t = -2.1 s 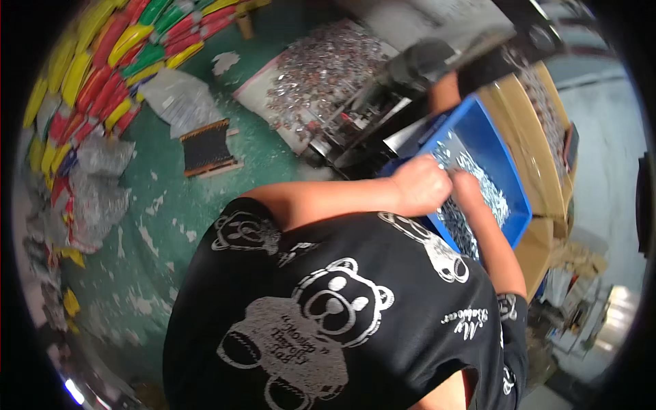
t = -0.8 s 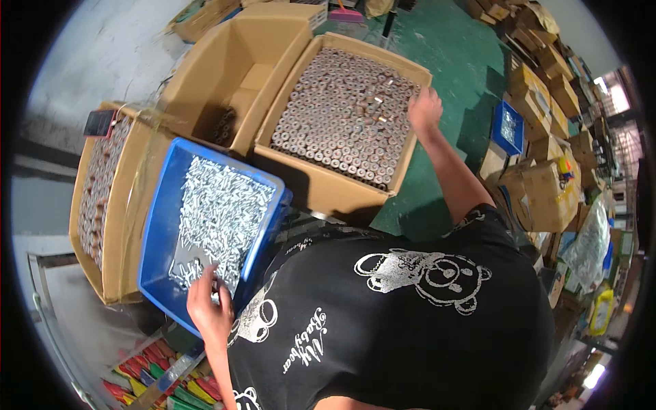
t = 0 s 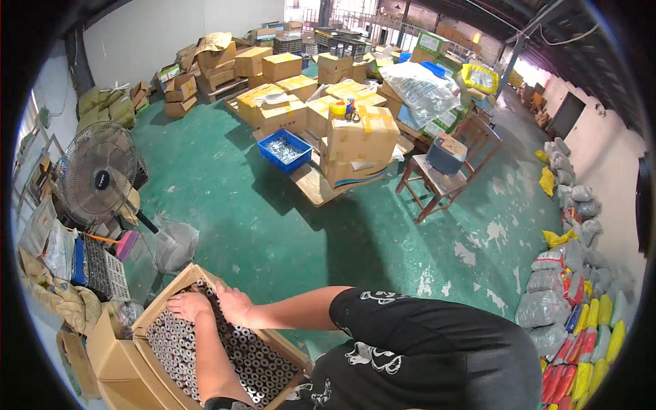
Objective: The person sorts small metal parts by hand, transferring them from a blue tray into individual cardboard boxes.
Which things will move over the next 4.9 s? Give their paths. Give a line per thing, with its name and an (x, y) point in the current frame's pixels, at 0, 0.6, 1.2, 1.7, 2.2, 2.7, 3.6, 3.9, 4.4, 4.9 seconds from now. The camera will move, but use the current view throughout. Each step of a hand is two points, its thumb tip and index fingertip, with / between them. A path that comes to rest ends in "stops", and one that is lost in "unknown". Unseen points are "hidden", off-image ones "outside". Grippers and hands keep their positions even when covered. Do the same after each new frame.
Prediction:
left hand: (193, 290)/(170, 297) (192, 297)/(176, 297) (185, 294)/(174, 299) (191, 307)/(183, 306) (214, 310)/(205, 312) outside outside outside outside outside
right hand: (228, 302)/(222, 284) (225, 304)/(220, 283) (229, 304)/(221, 283) (226, 297)/(220, 279) (222, 277)/(218, 270) outside outside unknown

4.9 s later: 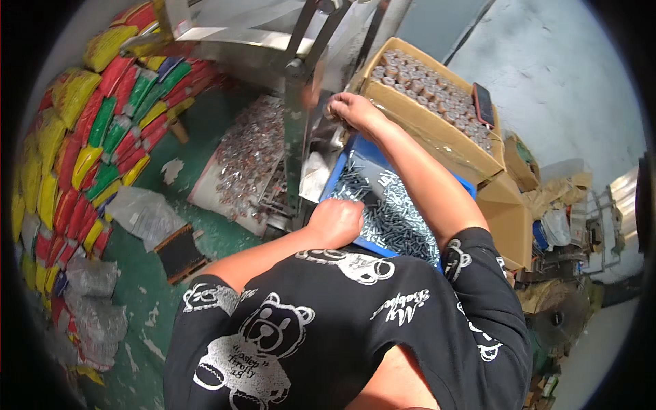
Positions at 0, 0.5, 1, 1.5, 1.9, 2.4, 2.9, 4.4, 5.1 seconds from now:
left hand: (358, 217)/(350, 217) (345, 212)/(342, 211) (344, 207)/(342, 203) (349, 209)/(345, 206) (355, 214)/(349, 216) (369, 224)/(363, 223) (360, 222)/(353, 223) (338, 213)/(337, 211) (338, 222)/(336, 222)
right hand: (331, 108)/(328, 105) (408, 236)/(404, 221) (406, 222)/(403, 221) (406, 225)/(405, 219) (389, 194)/(391, 195) (390, 202)/(392, 201) (355, 122)/(355, 113) (454, 197)/(454, 196) (487, 183)/(481, 184)

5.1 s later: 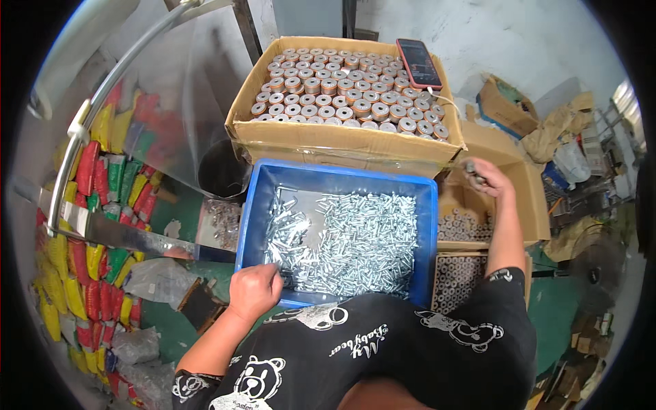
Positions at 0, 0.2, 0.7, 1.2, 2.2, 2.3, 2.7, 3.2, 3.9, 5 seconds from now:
handful of round metal rollers: (474, 174) (438, 98) (386, 94) (251, 149) hidden hidden hidden hidden hidden hidden
left hand: (276, 275)/(274, 274) (281, 271)/(276, 273) (294, 270)/(288, 272) (294, 264)/(289, 268) (279, 258)/(275, 257) (281, 258)/(277, 259) (290, 260)/(285, 262) (302, 270)/(299, 269) (279, 263)/(273, 265) (272, 260)/(271, 258)
right hand: (473, 163)/(467, 165) (436, 96)/(429, 93) (388, 99)/(380, 83) (247, 155)/(248, 138) (374, 235)/(371, 230) (370, 225)/(368, 223) (316, 193)/(319, 196) (309, 176)/(316, 174) (411, 228)/(404, 219) (467, 314)/(469, 306)

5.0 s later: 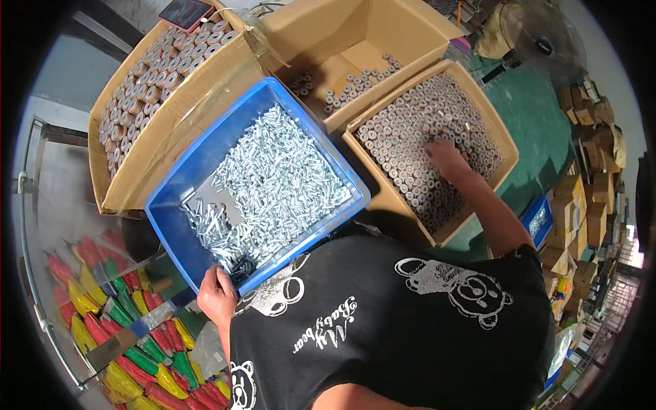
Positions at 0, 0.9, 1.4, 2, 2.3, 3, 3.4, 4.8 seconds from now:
handful of round metal rollers: hidden hidden (184, 66) (133, 220) hidden hidden hidden hidden
left hand: (217, 270)/(217, 268) (228, 276)/(227, 276) (229, 268)/(230, 275) (231, 261)/(234, 267) (227, 261)/(231, 267) (217, 266)/(218, 271) (217, 264)/(219, 269) (235, 262)/(237, 268)
right hand: (432, 154)/(428, 145) (325, 92)/(329, 87) (185, 63)/(175, 69) (139, 225)/(129, 212) (179, 200)/(164, 194) (272, 166)/(270, 166) (275, 165)/(271, 166) (146, 230)/(151, 221)

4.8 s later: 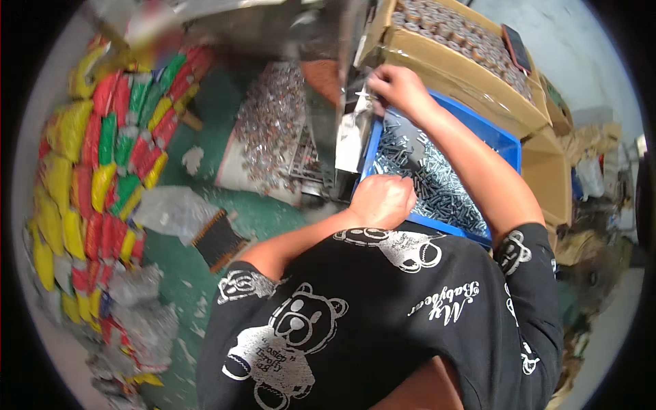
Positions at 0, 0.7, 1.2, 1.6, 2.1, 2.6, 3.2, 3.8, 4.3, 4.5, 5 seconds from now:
handful of round metal rollers: hidden hidden hidden hidden hidden (501, 71) (367, 62) hidden hidden hidden hidden
few silver screws: hidden hidden hidden hidden hidden hidden hidden hidden hidden (456, 163) (414, 136)
left hand: (412, 194)/(401, 198) (393, 178)/(385, 177) (382, 180)/(375, 178) (378, 185)/(374, 185) (388, 196)/(385, 197) (395, 192)/(386, 197) (406, 188)/(395, 195) (394, 179)/(385, 182) (395, 178)/(382, 181) (396, 177)/(384, 180) (409, 191)/(402, 192)
right hand: (372, 84)/(377, 86) (527, 254)/(530, 249) (507, 249)/(510, 246) (511, 163)/(509, 165) (472, 169)/(471, 168) (502, 71)/(493, 60) (365, 72)/(366, 57) (455, 191)/(450, 179) (455, 176)/(453, 172) (457, 166)/(456, 164) (408, 139)/(409, 133)

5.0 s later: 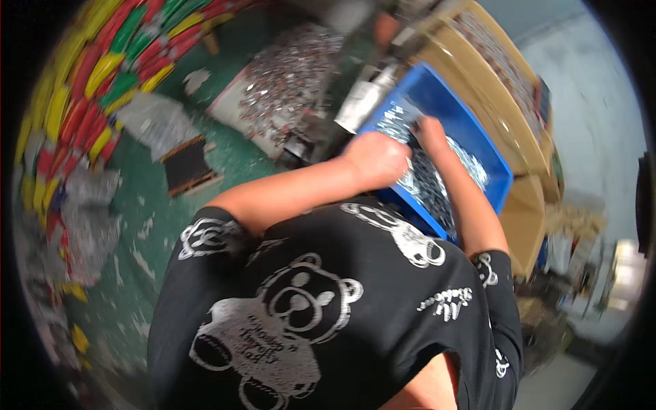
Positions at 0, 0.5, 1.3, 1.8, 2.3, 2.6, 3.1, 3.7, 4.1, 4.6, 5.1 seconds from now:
handful of round metal rollers: hidden hidden hidden hidden hidden hidden (504, 265) (531, 220) (546, 187) (511, 94) (412, 46)
few silver screws: (416, 127) (419, 133) (400, 54) hidden hidden hidden hidden hidden hidden hidden hidden
left hand: (398, 165)/(390, 165) (406, 175)/(401, 172) (401, 166)/(388, 167) (384, 149)/(372, 148) (384, 147)/(375, 144) (379, 146)/(367, 147) (364, 146)/(360, 147) (377, 161)/(374, 162) (382, 159)/(374, 162) (392, 163)/(380, 164) (396, 161)/(384, 162)
right hand: (410, 127)/(413, 122) (419, 135)/(420, 129) (404, 57)/(403, 58) (494, 235)/(494, 227) (464, 275)/(465, 275) (461, 285)/(462, 284) (509, 259)/(502, 256) (473, 181)/(471, 186) (549, 172)/(543, 171) (517, 96)/(512, 87) (405, 57)/(412, 42)

